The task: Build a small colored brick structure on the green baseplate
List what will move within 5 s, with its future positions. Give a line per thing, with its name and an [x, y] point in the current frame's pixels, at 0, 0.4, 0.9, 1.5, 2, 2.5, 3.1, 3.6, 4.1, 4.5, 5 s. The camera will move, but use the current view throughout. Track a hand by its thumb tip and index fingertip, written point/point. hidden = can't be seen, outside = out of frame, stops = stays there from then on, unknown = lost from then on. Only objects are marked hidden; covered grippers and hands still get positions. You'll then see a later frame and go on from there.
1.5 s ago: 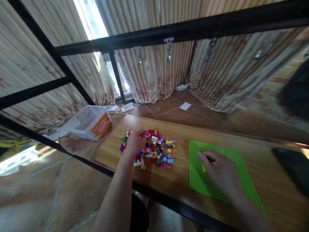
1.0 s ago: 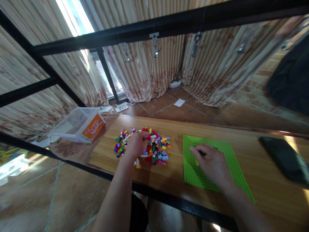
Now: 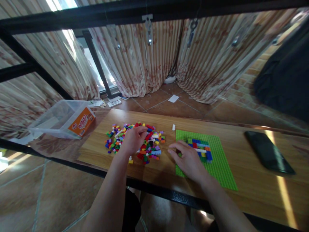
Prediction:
light blue brick: [158, 152] [159, 152] [175, 144] [203, 142] [201, 145] [200, 145] [200, 145] [199, 145] [197, 146] stops
left hand: [145, 133]/[150, 132] [148, 133]/[152, 132] [176, 143]/[178, 144] [185, 145]/[187, 145] [185, 147]/[187, 146] [184, 148]/[187, 147] [184, 148]/[187, 147] [185, 149]/[187, 149] [185, 150]/[188, 149] stops
right hand: [169, 150]/[168, 151] [158, 153]/[155, 153] [175, 144]/[172, 143] [205, 144]/[202, 141] [203, 148]/[199, 144] [201, 148]/[197, 144] [205, 146]/[201, 143] [207, 147]/[202, 142] [205, 144]/[201, 142] [196, 143]/[203, 140] [196, 143]/[201, 141]

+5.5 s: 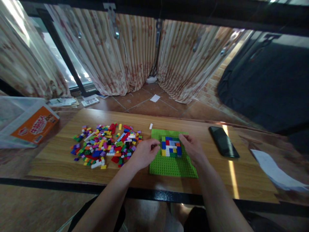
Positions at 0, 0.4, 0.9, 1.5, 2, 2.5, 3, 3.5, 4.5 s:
left hand: [158, 147]/[162, 147] [148, 136]/[152, 136] [130, 132]/[134, 130] [138, 142]/[144, 135] [134, 142]/[142, 135] [119, 136]/[128, 128] [126, 142]/[133, 135] [123, 134]/[128, 130] [124, 140]/[129, 132]
right hand: [178, 134]/[177, 138] [184, 130]/[183, 131] [178, 133]/[177, 133] [158, 141]/[155, 142] [162, 140]/[160, 141] [161, 140]/[159, 141] [161, 141]/[159, 142] [161, 141]/[158, 142] [135, 154]/[130, 154]

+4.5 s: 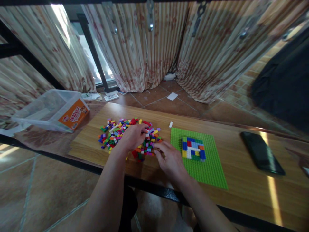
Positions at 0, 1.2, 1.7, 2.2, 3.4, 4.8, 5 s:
small pale brick: [152, 148] hidden [199, 148] [199, 147] stops
left hand: [144, 134]/[149, 127] [150, 132]/[152, 129] stops
right hand: [155, 150]/[151, 149] [206, 138]/[203, 137] [200, 147]/[199, 146] [199, 148]/[199, 145] [201, 146]/[198, 146] [198, 147]/[198, 144] [199, 146]/[199, 143]

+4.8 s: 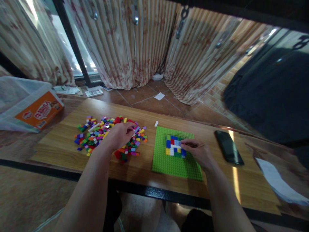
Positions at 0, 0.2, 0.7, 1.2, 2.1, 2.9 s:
left hand: [135, 131]/[137, 130] [135, 131]/[136, 131] [134, 131]/[136, 131] [134, 131]/[137, 129] [135, 130]/[138, 127] [144, 130]/[147, 127]
right hand: [180, 145]/[181, 143] [181, 144]/[181, 142] [181, 143]/[182, 143] [180, 143]/[182, 143] [182, 136]/[181, 134] [167, 142]/[168, 137]

